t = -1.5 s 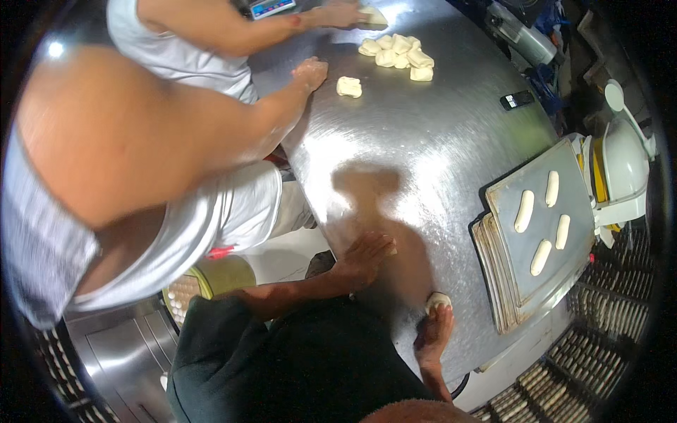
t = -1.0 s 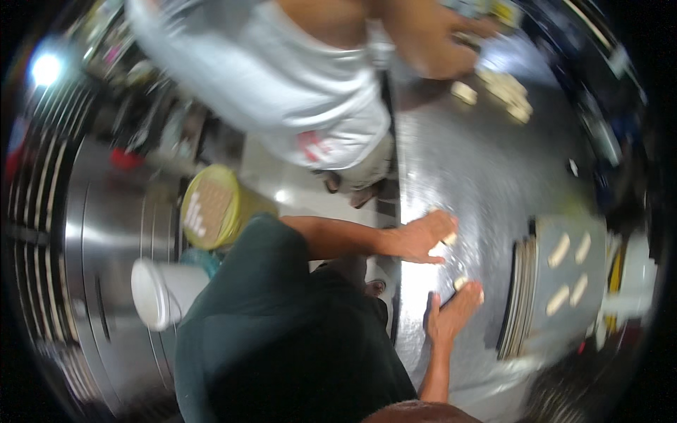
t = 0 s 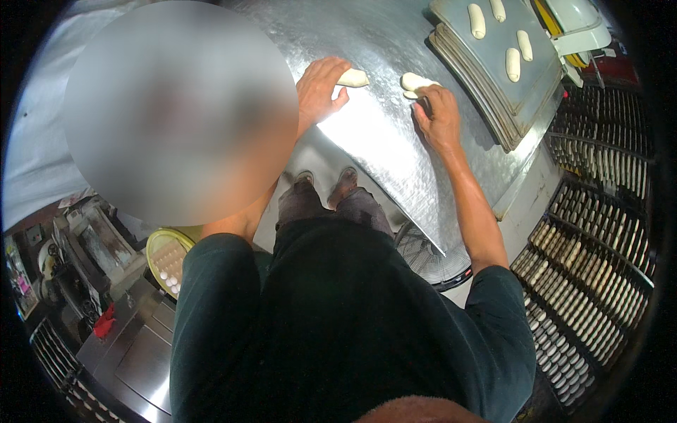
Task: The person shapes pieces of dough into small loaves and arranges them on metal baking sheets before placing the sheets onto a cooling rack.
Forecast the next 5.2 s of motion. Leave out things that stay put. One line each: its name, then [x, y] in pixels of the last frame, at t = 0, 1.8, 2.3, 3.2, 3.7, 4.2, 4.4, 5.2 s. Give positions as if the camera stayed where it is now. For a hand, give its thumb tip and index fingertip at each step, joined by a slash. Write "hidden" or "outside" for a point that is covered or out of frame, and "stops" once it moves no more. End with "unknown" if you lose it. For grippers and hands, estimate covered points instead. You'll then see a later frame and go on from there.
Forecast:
dough piece: [351, 78] [349, 81] hidden hidden [345, 99] [346, 95] [359, 87] [359, 97]
dough piece: [418, 84] [443, 136] [433, 145] [427, 129] [423, 136] stops
left hand: [341, 89]/[347, 63] [350, 86]/[343, 67] [383, 93]/[385, 68] [368, 108]/[375, 82] [358, 100]/[351, 83] [361, 99]/[351, 85] [371, 91]/[365, 75] [368, 101]/[357, 88]
right hand: [415, 107]/[420, 90] [432, 134]/[451, 123] [409, 95]/[429, 79] [416, 121]/[429, 117] [414, 123]/[428, 124] [407, 133]/[422, 134] [411, 114]/[426, 113] [408, 127]/[424, 126]

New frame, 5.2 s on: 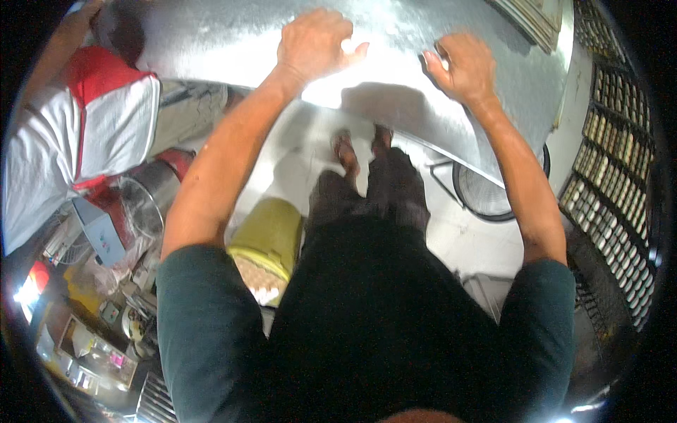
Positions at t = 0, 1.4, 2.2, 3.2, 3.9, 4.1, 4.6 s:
dough piece: [345, 45] hidden [358, 23] hidden hidden hidden hidden
dough piece: outside outside outside outside [248, 43] [263, 3] [265, 27]
dough piece: hidden hidden outside outside [393, 40] [384, 33] [360, 17]
left hand: [360, 45]/[339, 35] [372, 29]/outside [371, 34]/[356, 10] outside [289, 64]/[271, 33] outside [282, 46]/[264, 5]
right hand: [421, 55]/[439, 47] [411, 74]/[434, 26] unknown

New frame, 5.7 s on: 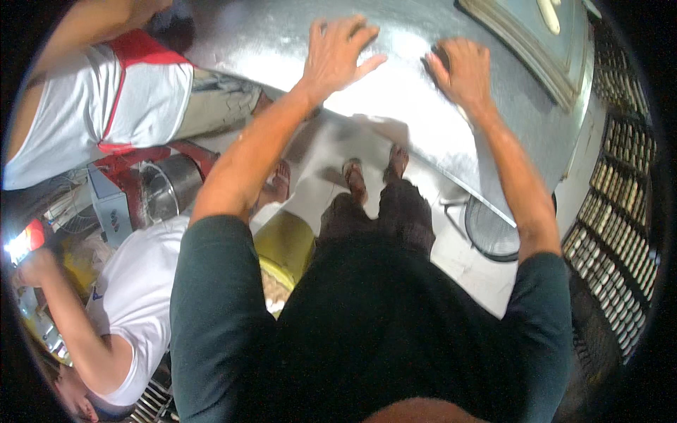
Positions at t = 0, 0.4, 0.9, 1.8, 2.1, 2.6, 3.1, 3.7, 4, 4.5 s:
dough piece: hidden hidden hidden hidden [334, 81] [335, 70] [355, 71] [358, 60] [351, 84] [357, 82]
dough piece: hidden hidden [465, 124] [469, 113] [470, 109] [473, 106] [469, 101] [464, 95] [468, 112] [469, 113]
left hand: [383, 70]/[374, 37] [380, 74]/[371, 40] [380, 73]/[373, 44] [374, 63]/[365, 44] [346, 58]/[358, 50] [339, 91]/[341, 82] [372, 76]/[362, 55] [372, 65]/[352, 54] [367, 81]/[351, 68] [374, 81]/[356, 69]
right hand: [423, 66]/[437, 56] [434, 65]/[449, 57] [437, 79]/[452, 80] [446, 96]/[450, 71] [467, 92]/[456, 77] [474, 119]/[477, 106] [444, 94]/[457, 82] [450, 87]/[465, 89] [451, 107]/[467, 98] [451, 102]/[469, 100]

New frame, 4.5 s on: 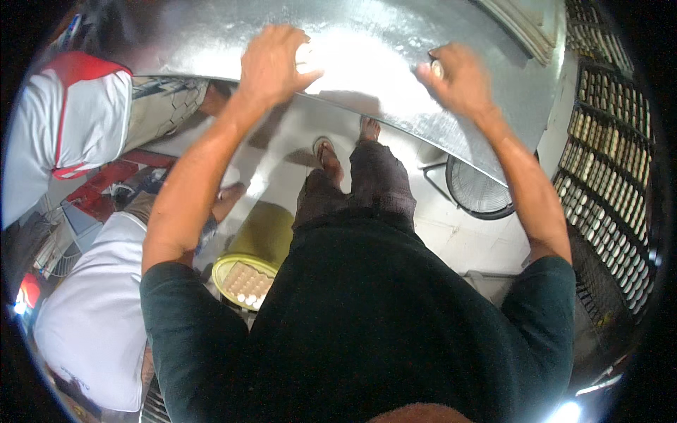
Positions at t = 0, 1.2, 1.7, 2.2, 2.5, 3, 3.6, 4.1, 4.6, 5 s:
dough piece: hidden hidden hidden hidden hidden hidden [505, 53] [502, 83] [514, 91] [514, 91]
dough piece: hidden hidden hidden hidden hidden hidden [547, 86] [537, 113] [544, 120] [544, 120]
dough piece: [304, 54] hidden [312, 36] outside outside outside outside outside outside outside
dough piece: [437, 69] hidden hidden outside outside outside outside outside outside outside
metal baking sheet: outside outside outside outside outside hidden [506, 128] [494, 141] [523, 127] [523, 127]
left hand: [324, 49]/[301, 40] [328, 8]/outside [326, 29]/outside outside outside outside [417, 194]/[412, 181] [363, 53]/[359, 26] outside outside
right hand: [414, 60]/[434, 55] [385, 34]/outside [375, 55]/[387, 5] [381, 10]/outside outside [513, 29]/[501, 27] [465, 213]/[469, 203] [469, 223]/[462, 228] outside outside

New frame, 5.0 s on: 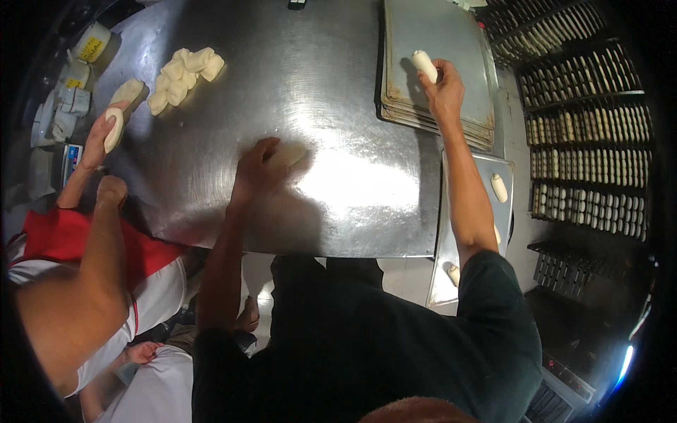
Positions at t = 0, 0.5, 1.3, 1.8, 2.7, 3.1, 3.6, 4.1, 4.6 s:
dough piece: [286, 157] [418, 129] [467, 89] stops
dough piece: hidden hidden [192, 100] [265, 191] [264, 183] [256, 211] [272, 210] hidden hidden
dough piece: hidden hidden [213, 71] [317, 110] [353, 155] [376, 177] hidden hidden hidden
left hand: [284, 167]/[278, 143] [390, 152]/[383, 105] [199, 112]/[182, 98] [263, 198]/[256, 179] [262, 195]/[258, 170] [267, 168]/[260, 149] [293, 167]/[285, 155] [293, 184]/[284, 160] [290, 201]/[280, 170]
right hand: [415, 78]/[425, 70] [416, 138]/[422, 113] [215, 66]/[220, 44] [311, 115]/[307, 95] [357, 166]/[355, 139] [351, 150]/[360, 131] [344, 173]/[349, 149] [342, 158]/[348, 134] [347, 175]/[353, 157]

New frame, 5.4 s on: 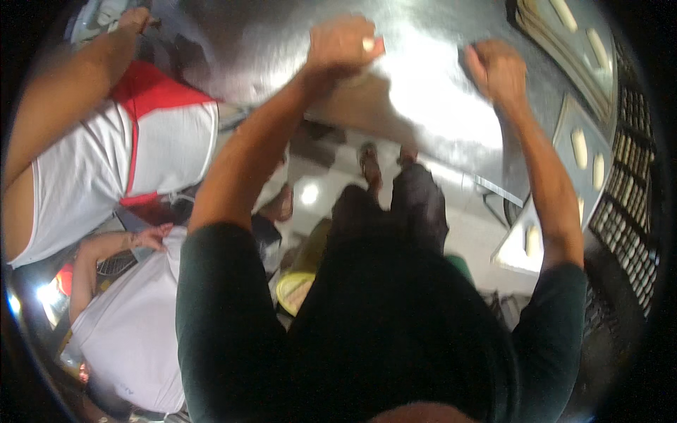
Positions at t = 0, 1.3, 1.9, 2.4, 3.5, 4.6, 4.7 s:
dough piece: [367, 44] [384, 57] [383, 59] [391, 64] hidden [390, 72] [407, 63]
dough piece: hidden hidden [477, 80] [483, 92] [488, 127] hidden hidden
left hand: [384, 37]/[365, 30] [391, 55]/[378, 48] [392, 60]/[383, 51] [399, 62]/[386, 53] [399, 118]/[389, 75] [391, 85]/[400, 53] [405, 77]/[412, 45]
right hand: [465, 52]/[477, 54] [459, 59]/[478, 63] [462, 70]/[480, 70] [468, 79]/[484, 77] [464, 133]/[485, 98] unknown

